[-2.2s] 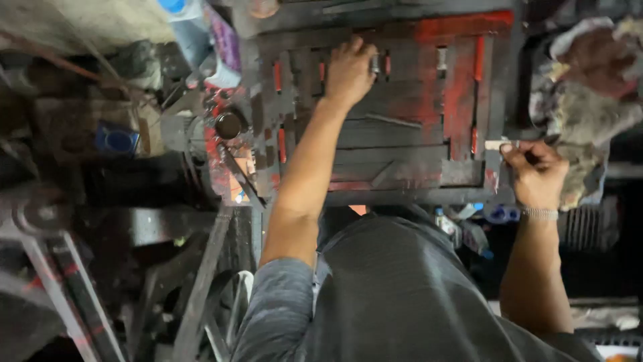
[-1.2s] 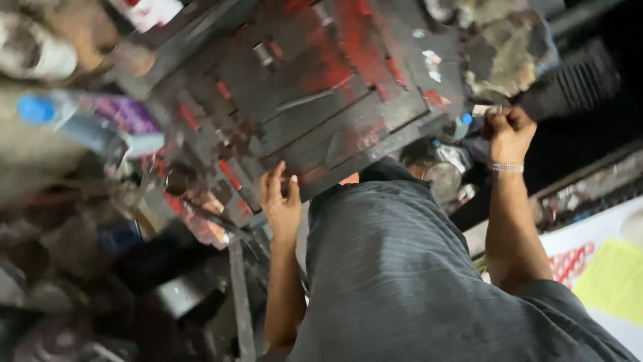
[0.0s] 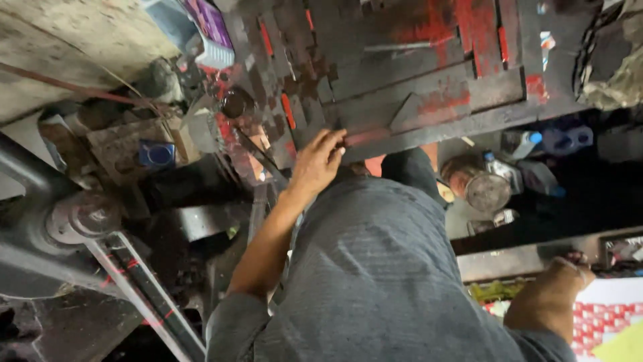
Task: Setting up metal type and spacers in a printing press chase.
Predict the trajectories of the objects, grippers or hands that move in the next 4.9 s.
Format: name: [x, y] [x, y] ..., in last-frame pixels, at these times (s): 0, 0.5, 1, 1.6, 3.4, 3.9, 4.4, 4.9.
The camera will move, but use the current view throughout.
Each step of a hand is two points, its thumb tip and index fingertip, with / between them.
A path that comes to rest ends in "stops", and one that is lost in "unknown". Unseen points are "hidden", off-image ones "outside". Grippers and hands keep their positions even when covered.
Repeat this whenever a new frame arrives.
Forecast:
left hand: [342, 151]/[343, 134] [329, 136]/[328, 120] [321, 112]/[318, 91] [325, 113]/[325, 92] [309, 145]/[301, 130] [315, 135]/[306, 114] [317, 136]/[308, 119] [313, 138]/[305, 120]
right hand: [602, 244]/[589, 242] [596, 212]/[584, 214] [484, 120]/[487, 120] [391, 55]/[412, 44] outside outside outside outside

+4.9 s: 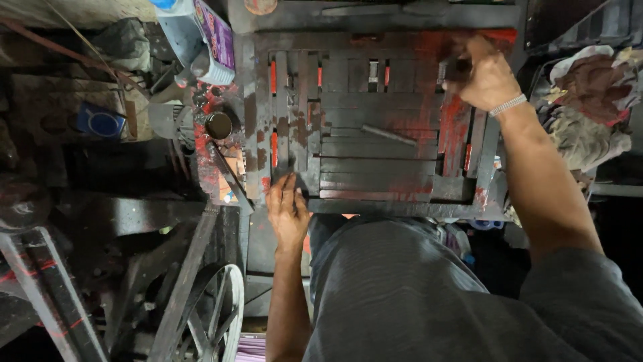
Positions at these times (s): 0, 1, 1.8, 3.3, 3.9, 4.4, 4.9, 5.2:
thin dark spacer strip: [454, 66] [452, 68] [465, 52] outside hidden hidden hidden hidden
left hand: [297, 191]/[294, 174] [295, 191]/[293, 173] [394, 137]/[403, 114] [434, 88]/[429, 78] [379, 150]/[381, 131] [309, 150]/[293, 129] [319, 124]/[293, 96] [321, 123]/[294, 98]
right hand: [448, 82]/[460, 50] [442, 86]/[463, 56] [461, 63]/[469, 47] outside unknown

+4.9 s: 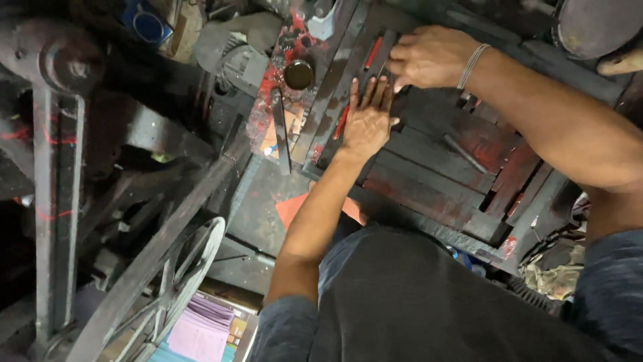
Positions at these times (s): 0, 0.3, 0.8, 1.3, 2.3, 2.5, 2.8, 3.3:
left hand: [396, 119]/[386, 82] [399, 119]/[385, 84] [399, 118]/[386, 84] [390, 120]/[386, 86] [344, 156]/[348, 137] [337, 170]/[342, 154] [337, 177]/[340, 161] [346, 165]/[350, 150]
right hand: [403, 83]/[398, 64] [384, 79]/[392, 63] [404, 43]/[399, 63] [392, 77]/[402, 65] [454, 159]/[482, 175] [458, 149]/[474, 172] [462, 154]/[474, 176] [482, 216]/[481, 221]

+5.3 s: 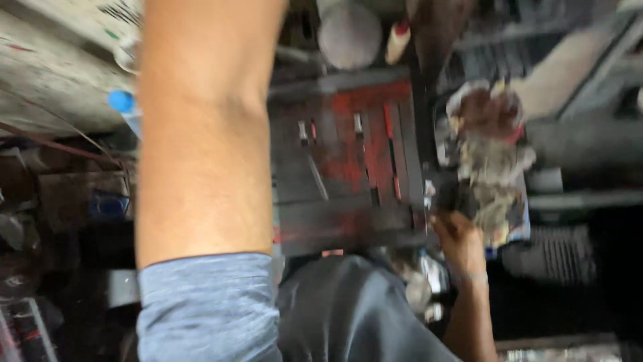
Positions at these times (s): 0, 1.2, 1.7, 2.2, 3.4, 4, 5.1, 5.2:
small flat dark block: hidden [196, 163] [188, 160] [231, 129] [254, 180] [190, 175] [196, 225] [195, 222]
thick dark metal bar: hidden hidden hidden hidden [294, 152] [257, 142] hidden hidden

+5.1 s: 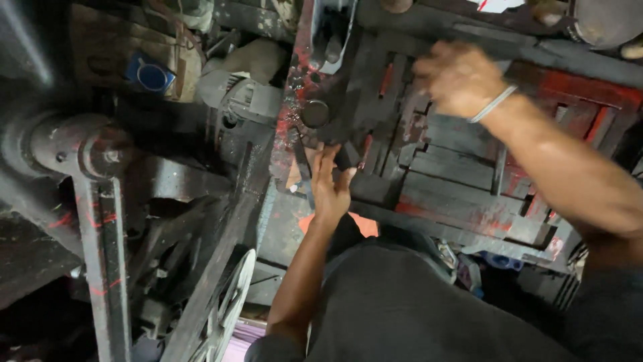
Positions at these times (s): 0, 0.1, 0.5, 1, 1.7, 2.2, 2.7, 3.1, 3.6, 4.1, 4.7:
small flat dark block: [347, 156] [344, 151] [400, 105] [431, 80] [426, 78] [424, 82] [425, 82] [469, 81] [504, 94] stops
thick dark metal bar: hidden hidden hidden [471, 164] [445, 102] [461, 82] [455, 92] [597, 109] [608, 136] [577, 106] [541, 101]
left hand: [353, 163]/[337, 143] [353, 164]/[337, 143] [396, 118]/[393, 86] [419, 92]/[433, 63] [416, 95]/[434, 64] [408, 97]/[435, 64] [411, 95]/[438, 65] [453, 97]/[474, 67] [488, 103]/[516, 76] [491, 104]/[516, 84] [486, 105]/[517, 84]
right hand: [436, 97]/[436, 89] [449, 92]/[443, 79] [429, 172]/[434, 169] [479, 174]/[487, 155] [467, 98]/[460, 61] [475, 88]/[475, 52] [469, 88]/[474, 56] [593, 116]/[623, 103] [614, 140]/[638, 134] [579, 108]/[606, 93] [552, 103]/[563, 78]

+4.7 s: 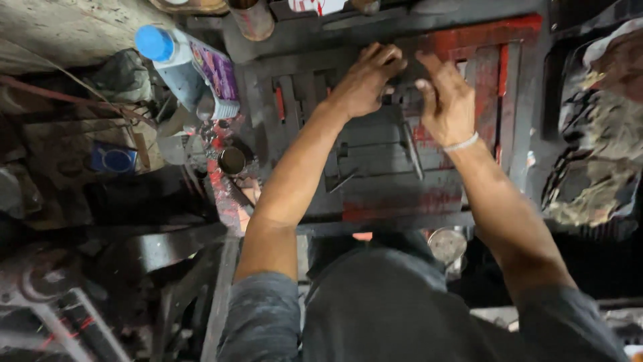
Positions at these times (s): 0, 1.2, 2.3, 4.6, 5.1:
small flat dark block: [397, 76] [436, 53] [459, 72] hidden hidden
thick dark metal bar: [414, 88] [536, 113] [501, 64] hidden hidden
left hand: [390, 96]/[406, 68] [429, 71]/[436, 39] [453, 86]/[461, 53] [336, 212]/[330, 203] [367, 211]/[369, 201]
right hand: [427, 86]/[420, 62] [546, 117]/[572, 99] [514, 67]/[526, 38] [570, 67]/[572, 59] [406, 244]/[410, 222]

